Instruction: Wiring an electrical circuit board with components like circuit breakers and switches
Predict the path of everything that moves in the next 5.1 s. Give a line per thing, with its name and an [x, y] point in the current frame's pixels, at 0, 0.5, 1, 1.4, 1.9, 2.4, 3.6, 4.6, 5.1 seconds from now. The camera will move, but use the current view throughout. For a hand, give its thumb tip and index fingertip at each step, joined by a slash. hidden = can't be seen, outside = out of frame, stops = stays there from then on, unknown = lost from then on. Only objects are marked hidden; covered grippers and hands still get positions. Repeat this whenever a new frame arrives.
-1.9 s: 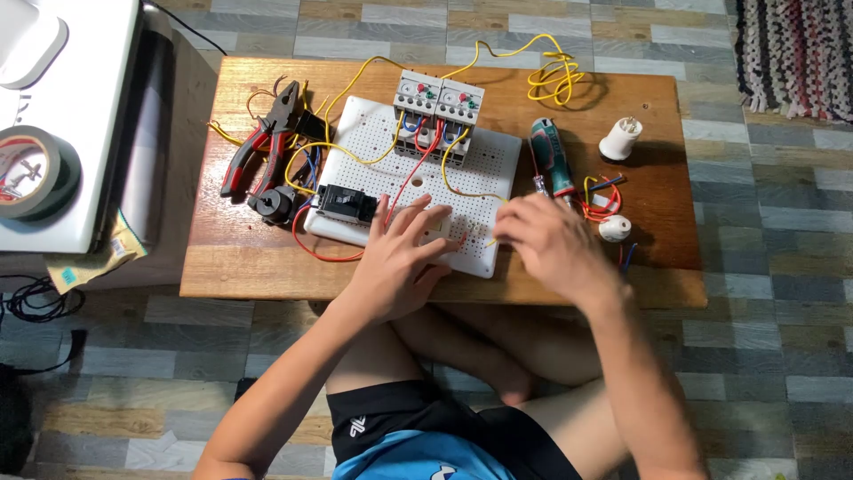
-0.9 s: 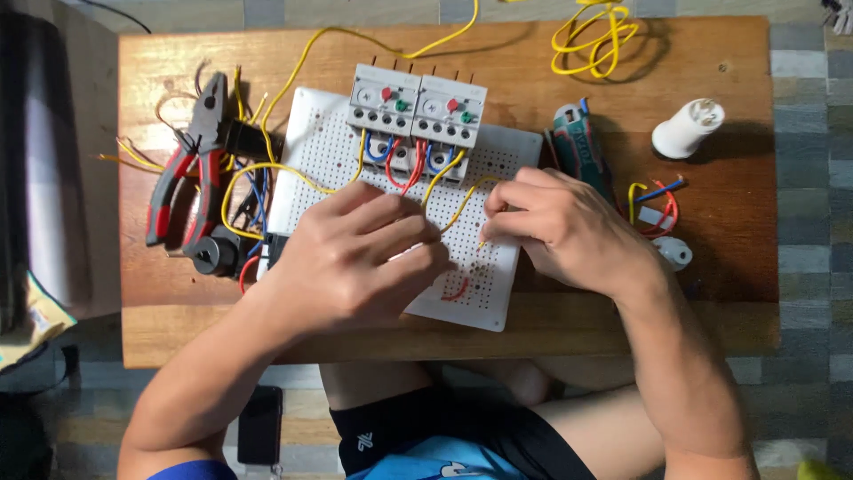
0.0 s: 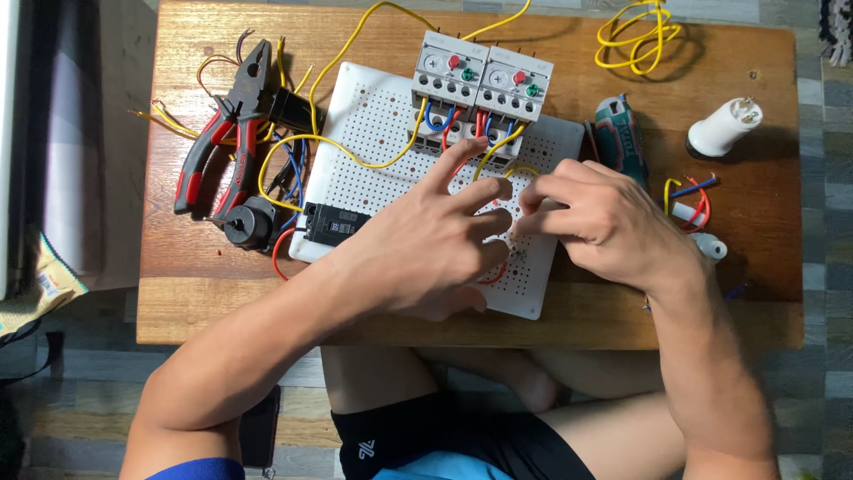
clear-handled tester screwdriver: [622, 211] [622, 211] [622, 211] [622, 211] [622, 211] [712, 234] [611, 223] [596, 227] [597, 227]
short yellow wire: [488, 167] [484, 182] [492, 157] [470, 174] [470, 178] [471, 190] [459, 194] [460, 197] [465, 201]
left hand: [470, 276]/[481, 248] [491, 273]/[485, 259] [499, 272]/[523, 218] [479, 287]/[534, 193] [465, 304]/[534, 204] [494, 290]/[530, 228] [510, 288]/[529, 214] [517, 289]/[523, 220] [521, 280]/[520, 223]
right hand: [568, 228]/[532, 232] [564, 232]/[534, 231] [549, 230]/[530, 213] [598, 231]/[563, 218] [626, 247]/[638, 219] [735, 245]/[753, 226] [624, 262]/[626, 210] [625, 278]/[642, 222] [638, 257]/[664, 227]

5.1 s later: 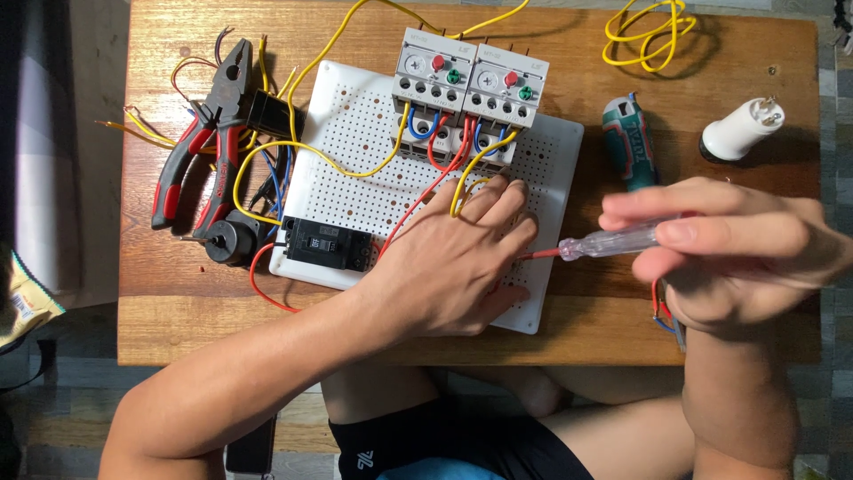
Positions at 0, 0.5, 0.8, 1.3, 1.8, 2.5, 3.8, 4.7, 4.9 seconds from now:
clear-handled tester screwdriver: [602, 244] [606, 248] [602, 264] [607, 253] [607, 221] [605, 242] [648, 262] [649, 252] [617, 237]
short yellow wire: [456, 203] [454, 202] [451, 202] [457, 203] [459, 203] [458, 205] [478, 216] [477, 206] [467, 205]
left hand: [517, 289]/[516, 228] [516, 290]/[515, 228] [515, 290]/[514, 230] [515, 292]/[515, 231] [518, 290]/[513, 227] [517, 292]/[509, 234] [511, 291]/[513, 234] [500, 259]/[515, 238] [510, 254]/[514, 251]
right hand: [648, 277]/[679, 244] [659, 268]/[686, 230] [656, 332]/[660, 275] [657, 289]/[690, 267] [650, 207]/[669, 189] [659, 251]/[685, 238] [769, 327]/[749, 246] [722, 262]/[740, 195] [657, 234]/[671, 183]

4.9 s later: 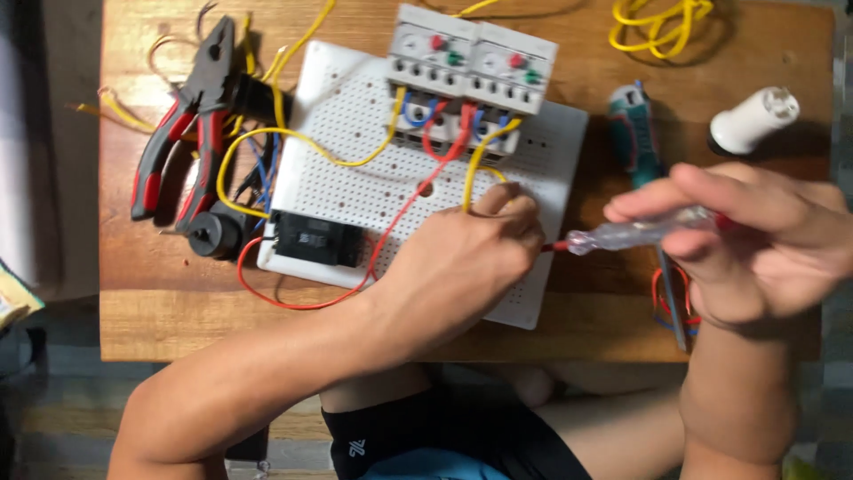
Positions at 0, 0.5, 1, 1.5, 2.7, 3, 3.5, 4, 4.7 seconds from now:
clear-handled tester screwdriver: [626, 235] [620, 216] [616, 214] [621, 222] [617, 210] [617, 209] [616, 208] stops
short yellow wire: [469, 197] [433, 190] [442, 190] [452, 197] [445, 190] [442, 188] [448, 193] [460, 180] [468, 190]
left hand: [513, 250]/[517, 247] [493, 217]/[499, 164] [504, 216]/[510, 195] [512, 229]/[518, 196] [505, 211]/[507, 168] [499, 212]/[508, 179] [510, 232]/[524, 203] [488, 216]/[422, 223] [480, 219]/[502, 170]
right hand: [669, 233]/[688, 179] [652, 208]/[657, 159] [647, 215]/[656, 163] [660, 230]/[674, 176] [647, 203]/[657, 163] [638, 204]/[651, 164] [640, 206]/[654, 159] [642, 200]/[654, 160] [644, 201]/[661, 154]

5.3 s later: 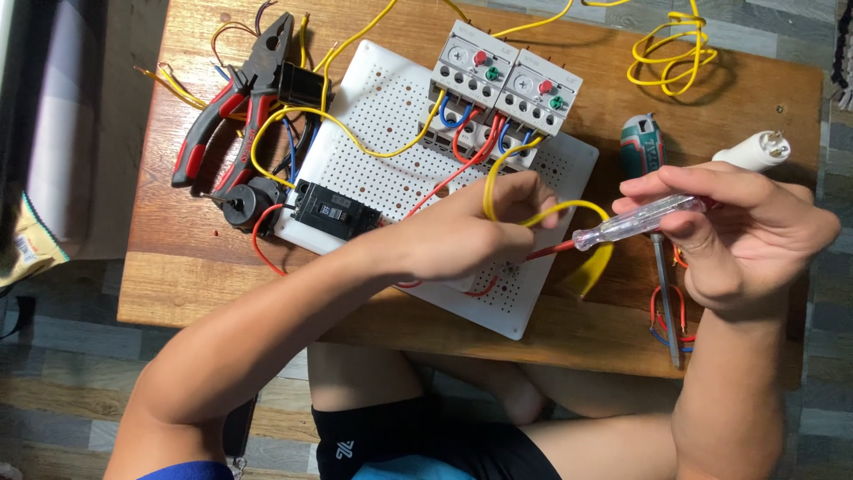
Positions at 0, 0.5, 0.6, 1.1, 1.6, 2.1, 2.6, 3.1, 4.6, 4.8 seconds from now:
clear-handled tester screwdriver: [621, 227] [773, 241] [733, 235] [587, 212] [580, 217] [583, 216] [578, 221] [582, 230] [619, 253] [616, 253]
left hand: [524, 243]/[542, 233] [545, 218]/[523, 232] [543, 218]/[524, 232] [525, 237]/[528, 221] [513, 231]/[532, 204] [521, 237]/[532, 209] [515, 229]/[521, 208] [520, 234]/[514, 235] [510, 250]/[507, 235] [510, 252]/[506, 233]
right hand: [658, 218]/[674, 181] outside/[836, 184] [709, 223]/[692, 185] [556, 233]/[544, 217] [547, 240]/[541, 184] [558, 237]/[541, 173] [552, 246]/[539, 185] [552, 245]/[530, 191] [627, 292]/[663, 234] [617, 293]/[652, 234]

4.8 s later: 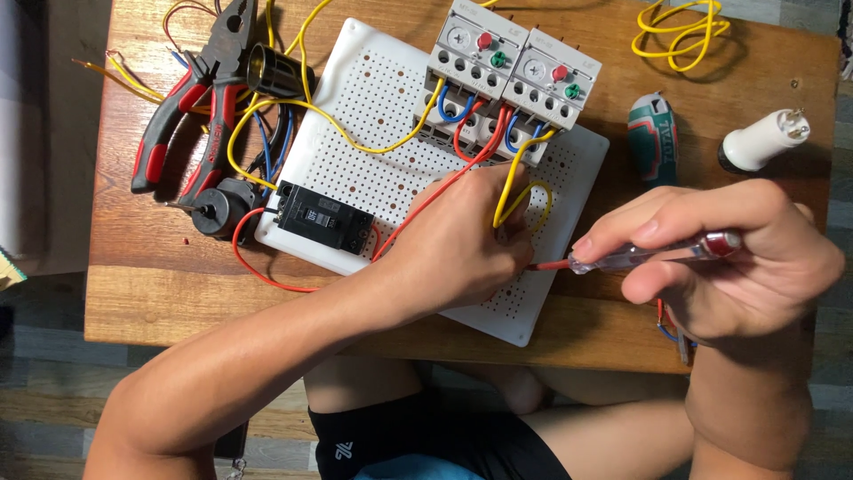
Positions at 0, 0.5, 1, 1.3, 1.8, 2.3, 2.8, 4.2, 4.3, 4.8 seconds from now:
clear-handled tester screwdriver: [633, 256] [630, 254] [613, 268] [607, 275] [604, 266] [613, 256] [606, 246] [604, 254] [603, 258] [598, 266]
right hand: [636, 300]/[673, 235] [604, 296]/[657, 228] [651, 288]/[642, 236] [668, 317]/[632, 245] [624, 317]/[662, 265] [686, 312]/[677, 247] [661, 246]/[686, 224] [625, 262]/[642, 229] [627, 265]/[641, 237] [617, 290]/[637, 265]

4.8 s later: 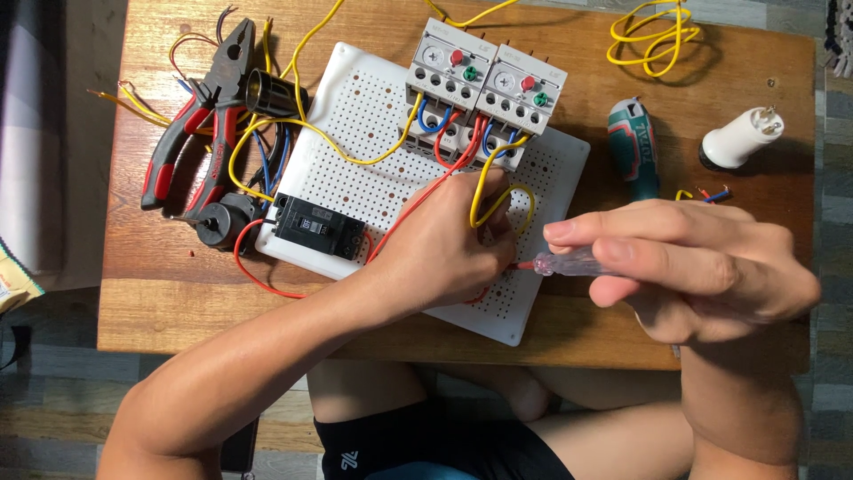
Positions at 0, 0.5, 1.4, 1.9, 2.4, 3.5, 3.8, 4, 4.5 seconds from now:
clear-handled tester screwdriver: [573, 264] [571, 270] [557, 252] [570, 270] [567, 265] [574, 270] [567, 272] [578, 263] [569, 276]
right hand: [593, 286]/[609, 261] [581, 318]/[581, 246] [573, 251]/[603, 238] [556, 303]/[598, 268] [565, 300]/[592, 251] [588, 309]/[606, 252] [575, 284]/[604, 270] [583, 273]/[640, 251] [578, 295]/[611, 274]

